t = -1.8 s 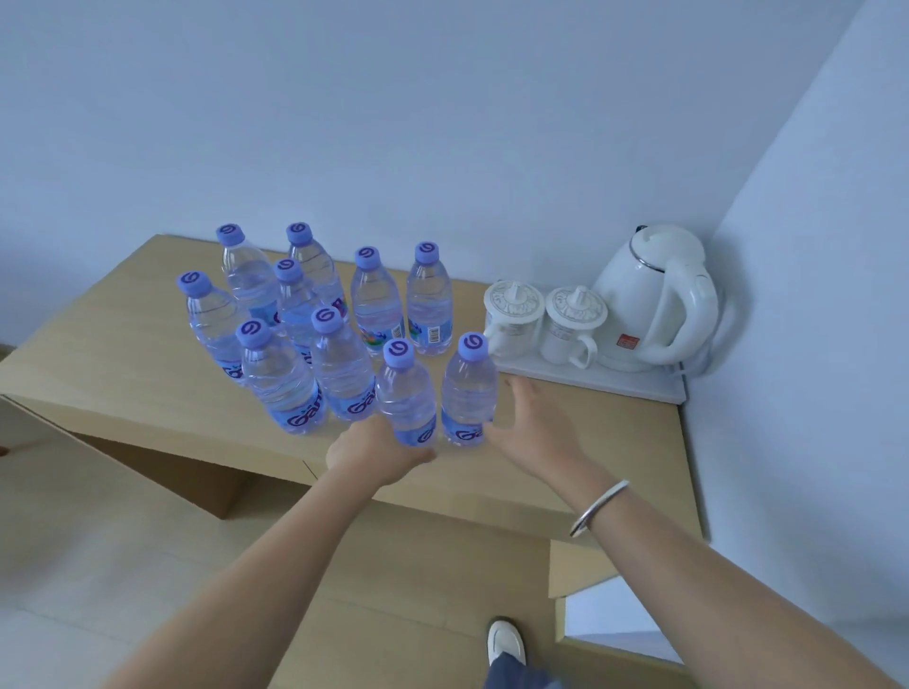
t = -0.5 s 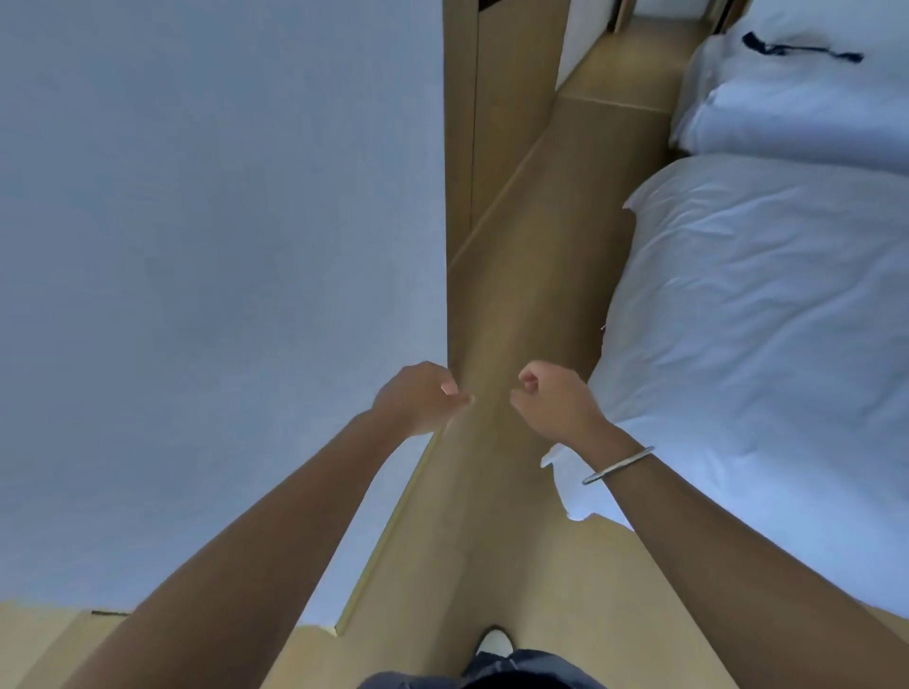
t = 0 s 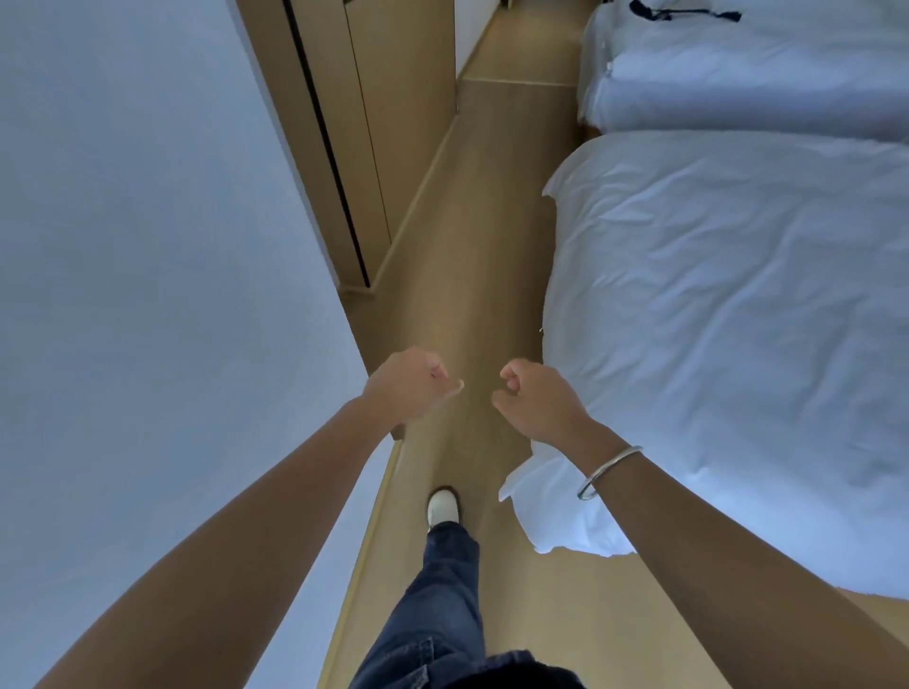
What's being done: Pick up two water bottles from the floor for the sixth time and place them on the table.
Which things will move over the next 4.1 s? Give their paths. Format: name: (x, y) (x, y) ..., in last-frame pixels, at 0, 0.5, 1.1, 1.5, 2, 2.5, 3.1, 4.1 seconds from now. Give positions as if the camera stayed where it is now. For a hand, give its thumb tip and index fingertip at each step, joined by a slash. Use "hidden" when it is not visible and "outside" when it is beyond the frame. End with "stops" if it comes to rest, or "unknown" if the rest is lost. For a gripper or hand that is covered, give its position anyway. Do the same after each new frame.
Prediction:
left hand: (459, 379)/(444, 387) (467, 216)/(454, 226) (486, 146)/(476, 153) (500, 107)/(491, 107) (490, 63)/(481, 61) (478, 31)/(471, 32) outside/(484, 4) outside
right hand: (494, 388)/(500, 368) (490, 233)/(496, 226) (508, 157)/(510, 161) (521, 111)/(522, 116) (504, 70)/(506, 74) (494, 38)/(497, 43) (503, 6)/(506, 11) outside

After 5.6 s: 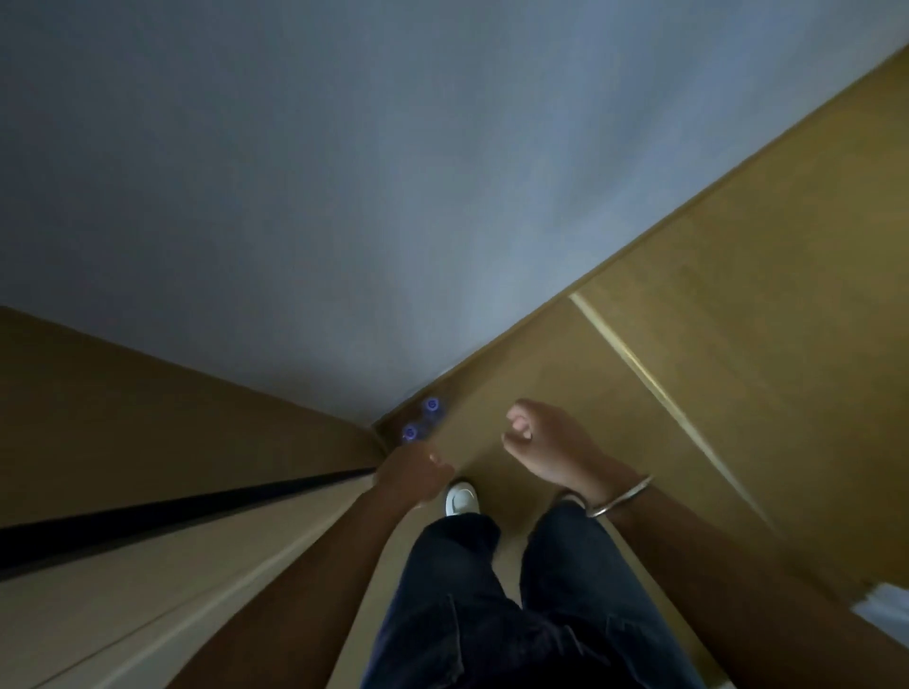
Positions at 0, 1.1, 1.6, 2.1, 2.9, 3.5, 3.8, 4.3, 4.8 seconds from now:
clear water bottle with purple cap: (413, 433) (413, 433) (413, 433) (420, 434) (410, 599) outside outside outside outside
clear water bottle with purple cap: (432, 412) (432, 412) (432, 412) (436, 413) (434, 529) outside outside outside outside
left hand: (447, 467)/(433, 477) (448, 451)/(425, 459) (431, 436)/(399, 441) (434, 431)/(415, 430) (414, 584)/(398, 615) outside outside outside unknown
right hand: (504, 428)/(508, 411) (473, 418)/(463, 403) (451, 418)/(437, 396) (441, 423)/(433, 416) (452, 550)/(419, 532) outside outside outside outside

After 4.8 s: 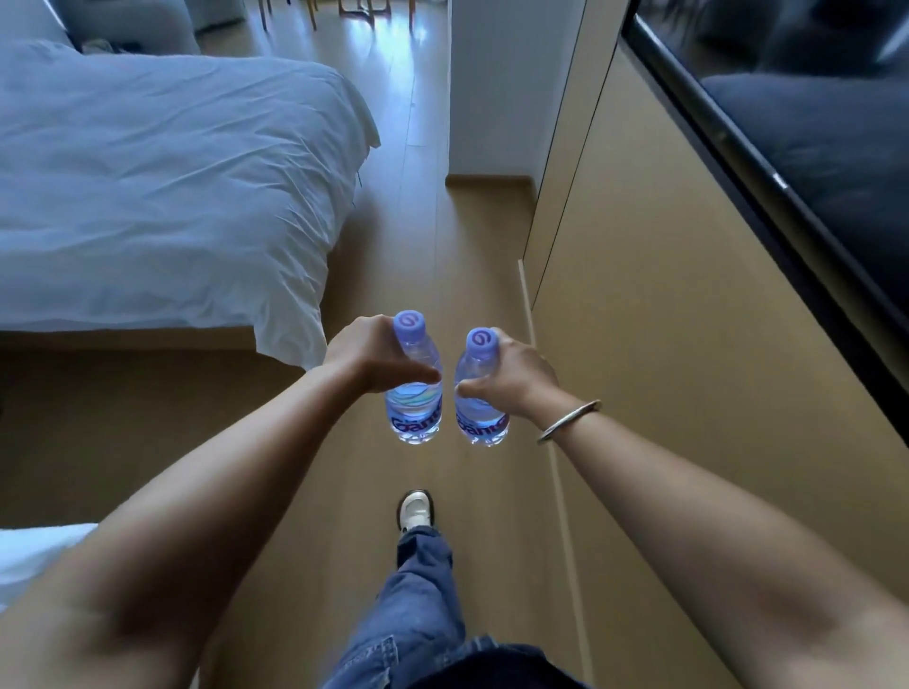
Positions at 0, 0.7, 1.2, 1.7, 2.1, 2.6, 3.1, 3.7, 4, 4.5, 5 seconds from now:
clear water bottle with purple cap: (412, 381) (386, 192) (410, 109) (402, 65) (374, 23) (371, 1) outside outside outside outside outside
clear water bottle with purple cap: (481, 389) (434, 198) (446, 104) (430, 62) (397, 27) (392, 2) outside outside outside outside outside
left hand: (441, 372)/(400, 363) (409, 199)/(388, 195) (424, 117)/(410, 119) (413, 74)/(401, 75) (388, 36)/(376, 33) (386, 11)/(376, 12) outside outside outside outside outside
right hand: (455, 386)/(472, 355) (421, 206)/(436, 191) (435, 119)/(442, 108) (420, 75)/(426, 69) (391, 41)/(399, 36) (386, 15)/(392, 6) outside outside outside outside outside

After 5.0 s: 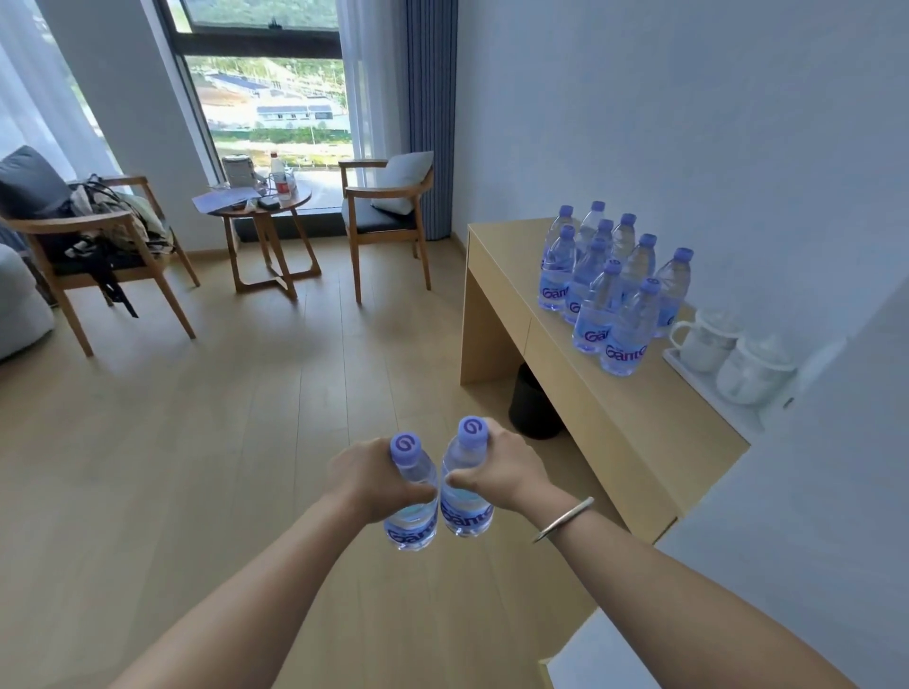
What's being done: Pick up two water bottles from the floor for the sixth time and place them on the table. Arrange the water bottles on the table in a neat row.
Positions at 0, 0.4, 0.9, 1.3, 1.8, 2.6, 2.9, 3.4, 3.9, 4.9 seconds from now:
clear water bottle with purple cap: (411, 494) (388, 386) (387, 296) (429, 256) (492, 220) (522, 226) (521, 230) (522, 233) (523, 234) (514, 228)
clear water bottle with purple cap: (467, 479) (437, 381) (431, 301) (464, 262) (519, 238) (538, 252) stops
left hand: (433, 482)/(399, 477) (404, 379)/(388, 375) (400, 294)/(385, 287) (441, 256)/(429, 248) (501, 223)/(492, 212) (527, 224)/(529, 223) (526, 229)/(532, 225) (518, 235)/(534, 229) stops
right hand: (449, 471)/(459, 435) (420, 372)/(436, 355) (419, 289)/(434, 287) (455, 252)/(473, 245) (513, 227)/(528, 229) (535, 238)/(572, 235) (531, 237)/(555, 237) (520, 200)/(536, 198) (517, 224)/(540, 221) (512, 209)/(530, 220)

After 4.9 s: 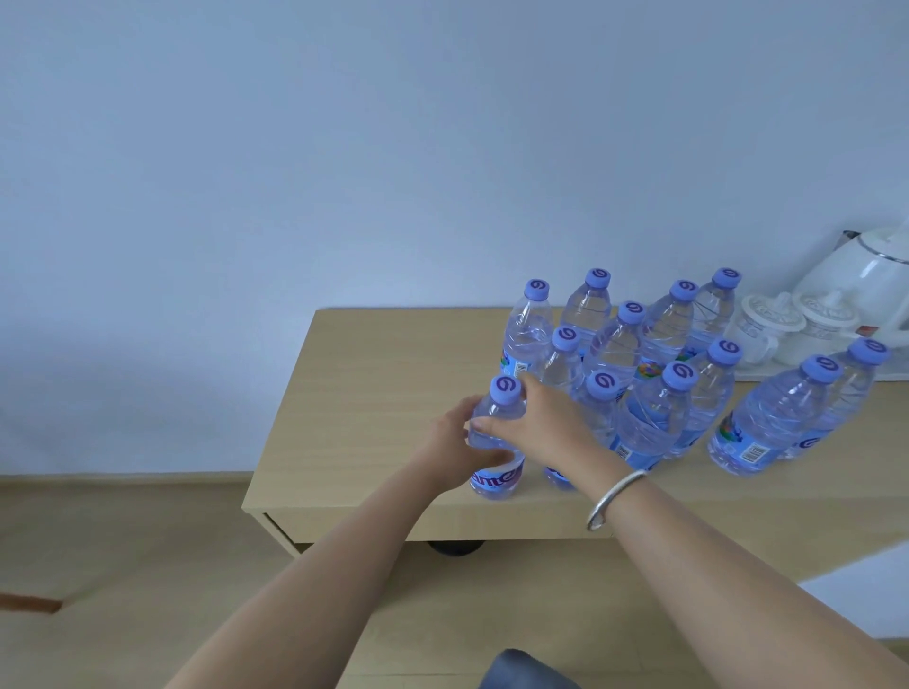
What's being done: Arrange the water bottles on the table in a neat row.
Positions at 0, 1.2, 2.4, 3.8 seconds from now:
clear water bottle with purple cap: (498, 438) (333, 342) (321, 275) (321, 275)
left hand: (508, 452)/(496, 403) (345, 355)/(325, 329) (332, 287)/(317, 265) (327, 278)/(318, 265)
right hand: (467, 417)/(507, 400) (309, 334)/(324, 313) (302, 264)/(315, 249) (346, 311)/(356, 293)

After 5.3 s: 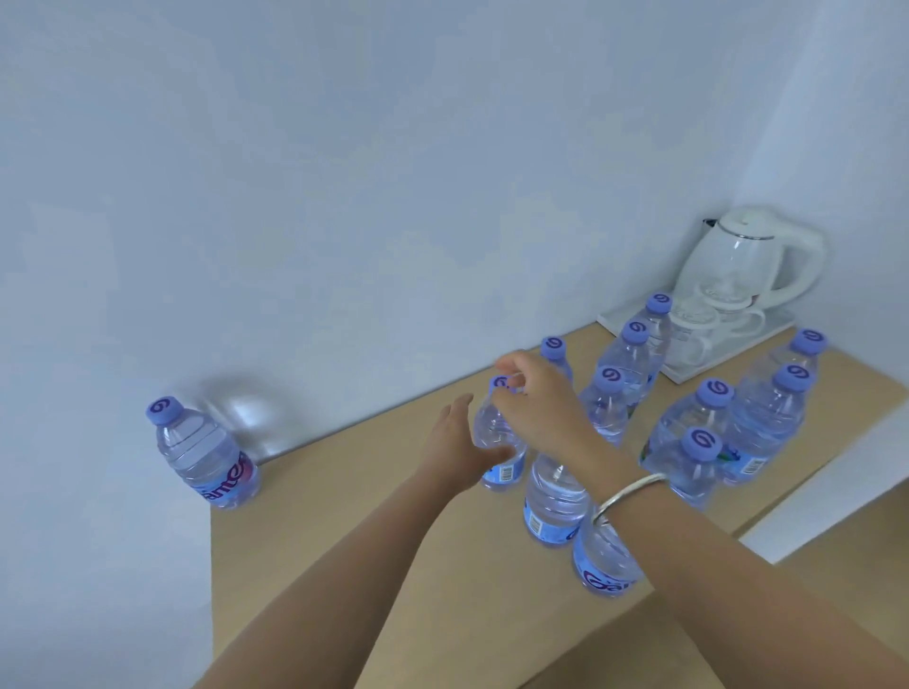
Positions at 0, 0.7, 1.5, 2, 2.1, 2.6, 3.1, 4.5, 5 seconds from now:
clear water bottle with purple cap: (498, 438) (494, 439) (353, 492) (365, 481) (365, 482) (351, 490) (351, 489) (250, 531) (213, 510)
left hand: (514, 445)/(467, 391) (511, 439)/(499, 398) (358, 484)/(339, 478) (369, 488)/(344, 447) (373, 486)/(343, 440) (372, 490)/(341, 469) (365, 502)/(331, 468) (264, 545)/(233, 518) (221, 527)/(192, 506)
right hand: (496, 387)/(489, 360) (486, 415)/(495, 394) (313, 480)/(321, 448) (322, 484)/(344, 452) (332, 482)/(354, 448) (320, 485)/(344, 453) (322, 495)/(341, 457) (211, 550)/(208, 504) (170, 524)/(184, 480)

